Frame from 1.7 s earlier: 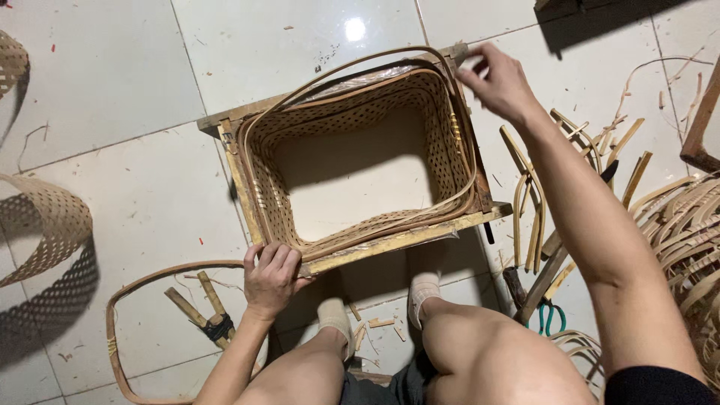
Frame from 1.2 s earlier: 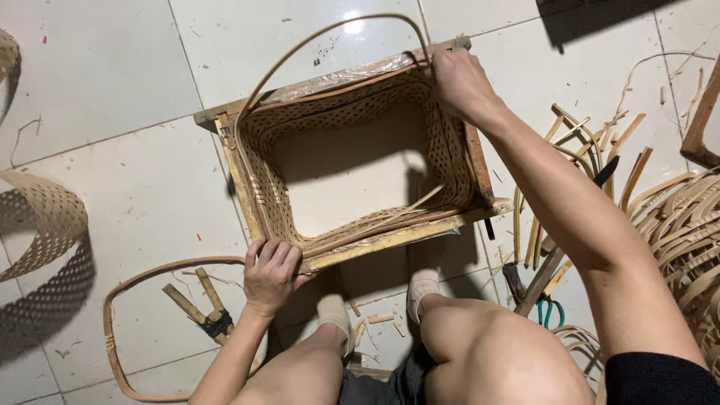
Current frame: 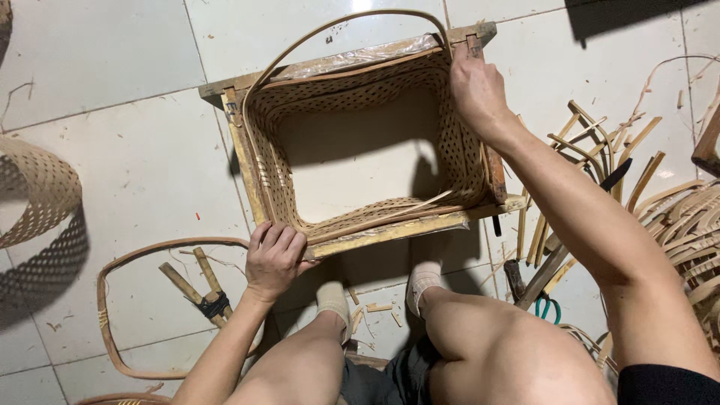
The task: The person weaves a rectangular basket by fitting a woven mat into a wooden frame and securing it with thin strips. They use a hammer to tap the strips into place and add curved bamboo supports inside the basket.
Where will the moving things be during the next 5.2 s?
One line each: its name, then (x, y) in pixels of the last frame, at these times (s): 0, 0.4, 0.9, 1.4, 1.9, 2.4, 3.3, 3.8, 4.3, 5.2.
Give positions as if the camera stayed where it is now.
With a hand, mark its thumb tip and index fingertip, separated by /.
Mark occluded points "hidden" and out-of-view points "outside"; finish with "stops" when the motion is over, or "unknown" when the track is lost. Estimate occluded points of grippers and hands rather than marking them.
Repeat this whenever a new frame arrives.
thin bamboo rim strip: (343, 19) (345, 20) (347, 31) (348, 37) (344, 37) (352, 63) (347, 64) (347, 66) (344, 101) (343, 103)
left hand: (321, 259)/(299, 237) (322, 258)/(297, 238) (322, 257)/(296, 234) (320, 257)/(294, 233) (323, 254)/(299, 227) (330, 261)/(302, 234) (353, 65)/(376, 42) (374, 48)/(372, 50) (369, 95)/(370, 96) (364, 101)/(366, 100)
right hand: (473, 63)/(466, 62) (471, 67)/(462, 68) (464, 151)/(470, 115) (468, 210)/(462, 192) (462, 211)/(446, 180) (356, 49)/(355, 52) (477, 136)/(488, 121) (490, 127)/(486, 119) (489, 134)/(481, 123) (465, 94)/(486, 85)

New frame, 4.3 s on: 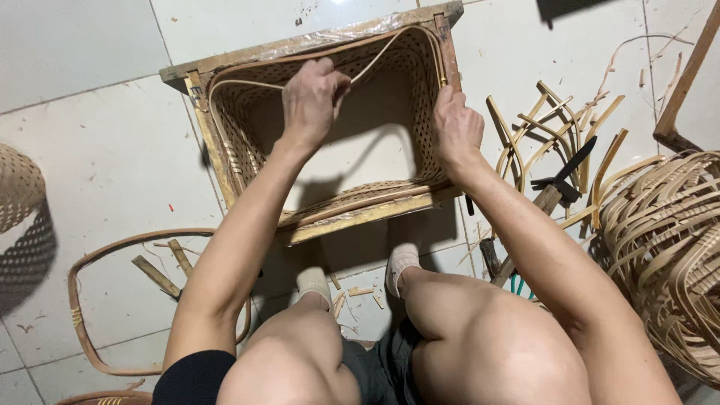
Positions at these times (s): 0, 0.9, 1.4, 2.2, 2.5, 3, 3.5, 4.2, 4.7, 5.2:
wooden frame with woven basket: (328, 126) (331, 127) (333, 131) (350, 130) (353, 128) (356, 126) (349, 131) (353, 130) (343, 140) (338, 143)
thin bamboo rim strip: (317, 88) (315, 90) (314, 67) (334, 93) (339, 106) (327, 78) (329, 82) (326, 78) (332, 89) (331, 88)
left hand: (341, 81)/(343, 82) (337, 88)/(339, 86) (331, 63)/(331, 67) (234, 145)/(215, 138) (240, 144)/(218, 136) (246, 128)/(201, 105) (227, 108)/(169, 77) (235, 99)/(156, 63) (362, 91)/(323, 35) (359, 90)/(323, 47)
right hand: (462, 118)/(453, 108) (437, 78)/(457, 69) (414, 30)/(437, 0) (336, 95)/(340, 90) (340, 108)/(345, 103) (327, 73)/(330, 72) (328, 81)/(327, 79) (328, 73)/(323, 68) (324, 229)/(336, 212) (321, 235)/(335, 220)

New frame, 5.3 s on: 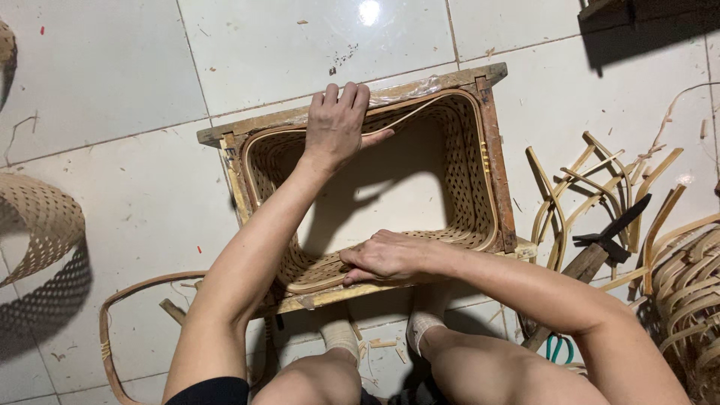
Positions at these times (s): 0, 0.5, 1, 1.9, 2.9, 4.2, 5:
wooden frame with woven basket: (369, 189) (369, 188) (370, 189) (359, 185) (343, 177) (348, 182) (348, 181)
knife with wooden handle: (604, 236) (604, 236) (604, 236) (604, 236) (618, 224) (550, 260) (541, 317)
left hand: (392, 133)/(357, 91) (392, 133)/(355, 95) (397, 130)/(360, 92) (388, 122)/(355, 81) (459, 153)/(441, 149) (478, 163)/(455, 151) (394, 246)/(390, 242)
right hand: (345, 283)/(359, 265) (344, 276)/(355, 261) (347, 274)/(362, 266) (356, 246)/(360, 234) (609, 197)/(622, 192) (498, 217)/(495, 219) (489, 237)/(461, 225)

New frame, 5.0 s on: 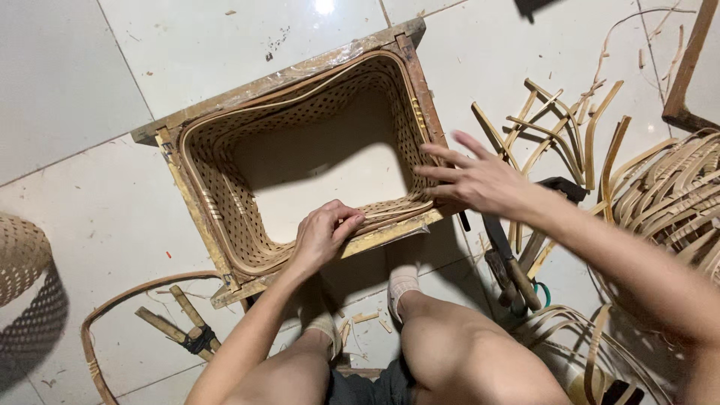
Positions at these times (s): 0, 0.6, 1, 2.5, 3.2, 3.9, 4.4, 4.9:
wooden frame with woven basket: (306, 163) (313, 159) (333, 148) (244, 130) (298, 177) (284, 178) (287, 175) (302, 176)
curved bamboo support strip: (497, 141) (497, 141) (497, 141) (497, 141) (512, 165) (343, 163) (349, 174) (342, 161)
left hand: (361, 220)/(358, 217) (366, 215)/(363, 213) (251, 243)/(254, 248) (310, 238)/(328, 214) (366, 273)/(364, 257) (396, 173)/(407, 159) (397, 178)/(403, 178) (380, 170)/(377, 176)
right hand: (452, 197)/(424, 189) (440, 190)/(445, 166) (343, 225)/(335, 215) (462, 211)/(464, 193) (570, 205)/(576, 192) (216, 43)/(226, 45) (223, 62)/(238, 57) (275, 97)/(262, 79)

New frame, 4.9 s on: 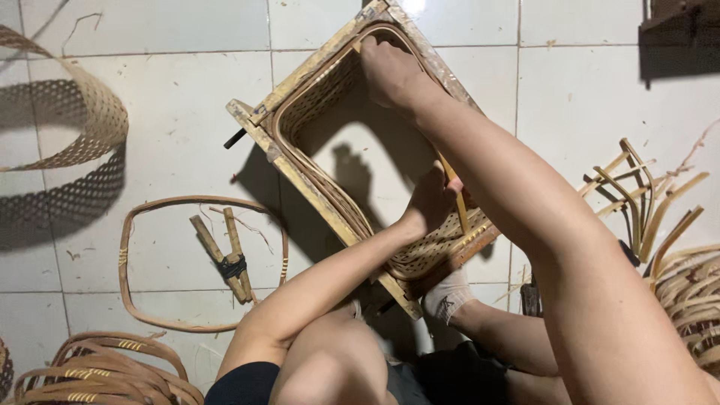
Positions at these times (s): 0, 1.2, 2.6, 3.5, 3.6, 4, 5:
wooden frame with woven basket: (380, 158) (356, 155) (389, 153) (393, 154) (390, 151) (387, 156) (386, 136)
hammer with wooden handle: (624, 253) (624, 253) (624, 253) (624, 253) (624, 253) (624, 253) (584, 297)
curved bamboo support strip: (439, 158) (426, 105) stops
curved bamboo support strip: hidden (558, 220) (413, 197) (405, 176) (405, 160) (416, 138) (416, 138)
left hand: (459, 179)/(451, 183) (413, 276)/(413, 254) (431, 225)/(435, 219) (422, 190)/(420, 187) (421, 185)/(410, 185) (314, 229)/(345, 190) (397, 240)/(402, 196)
right hand: (383, 74)/(378, 54) (549, 203)/(564, 213) (320, 88)/(335, 79) (346, 113)/(343, 101) (368, 111)/(357, 94) (486, 275)/(481, 279) (576, 268)/(594, 274)

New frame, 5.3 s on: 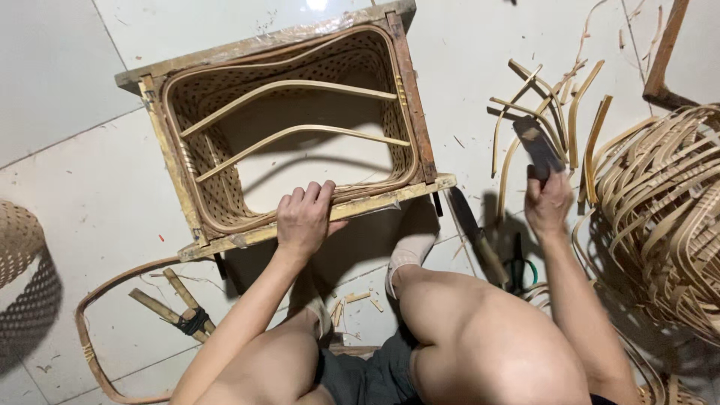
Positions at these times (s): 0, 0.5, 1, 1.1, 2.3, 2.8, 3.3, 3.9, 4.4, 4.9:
wooden frame with woven basket: (290, 133) (289, 128) (294, 129) (296, 128) (301, 124) (319, 111) (287, 137) stops
hammer with wooden handle: (544, 169) (475, 209) (478, 171) (470, 154) (470, 147) (278, 198) (495, 129) (467, 159) stops
short bamboo strip: (518, 109) (518, 109) (518, 109) (518, 109) (518, 109) (518, 109) (518, 109) (532, 108) (469, 114) (461, 156)
left hand: (342, 226)/(327, 184) (349, 222)/(331, 181) (351, 222)/(337, 182) (353, 222)/(337, 182) (362, 219)/(345, 181) (369, 204)/(357, 182) (353, 225)/(335, 187) (349, 229)/(335, 190) (382, 227)/(369, 170) (412, 198)/(424, 196)
right hand: (533, 165)/(533, 165) (462, 197)/(462, 174) (465, 161)/(465, 136) (462, 148)/(463, 126) (451, 151)/(408, 139) (282, 199)/(236, 176) (481, 127)/(498, 103) (494, 101)/(498, 92) (466, 108)/(460, 87) (483, 110)/(478, 118)

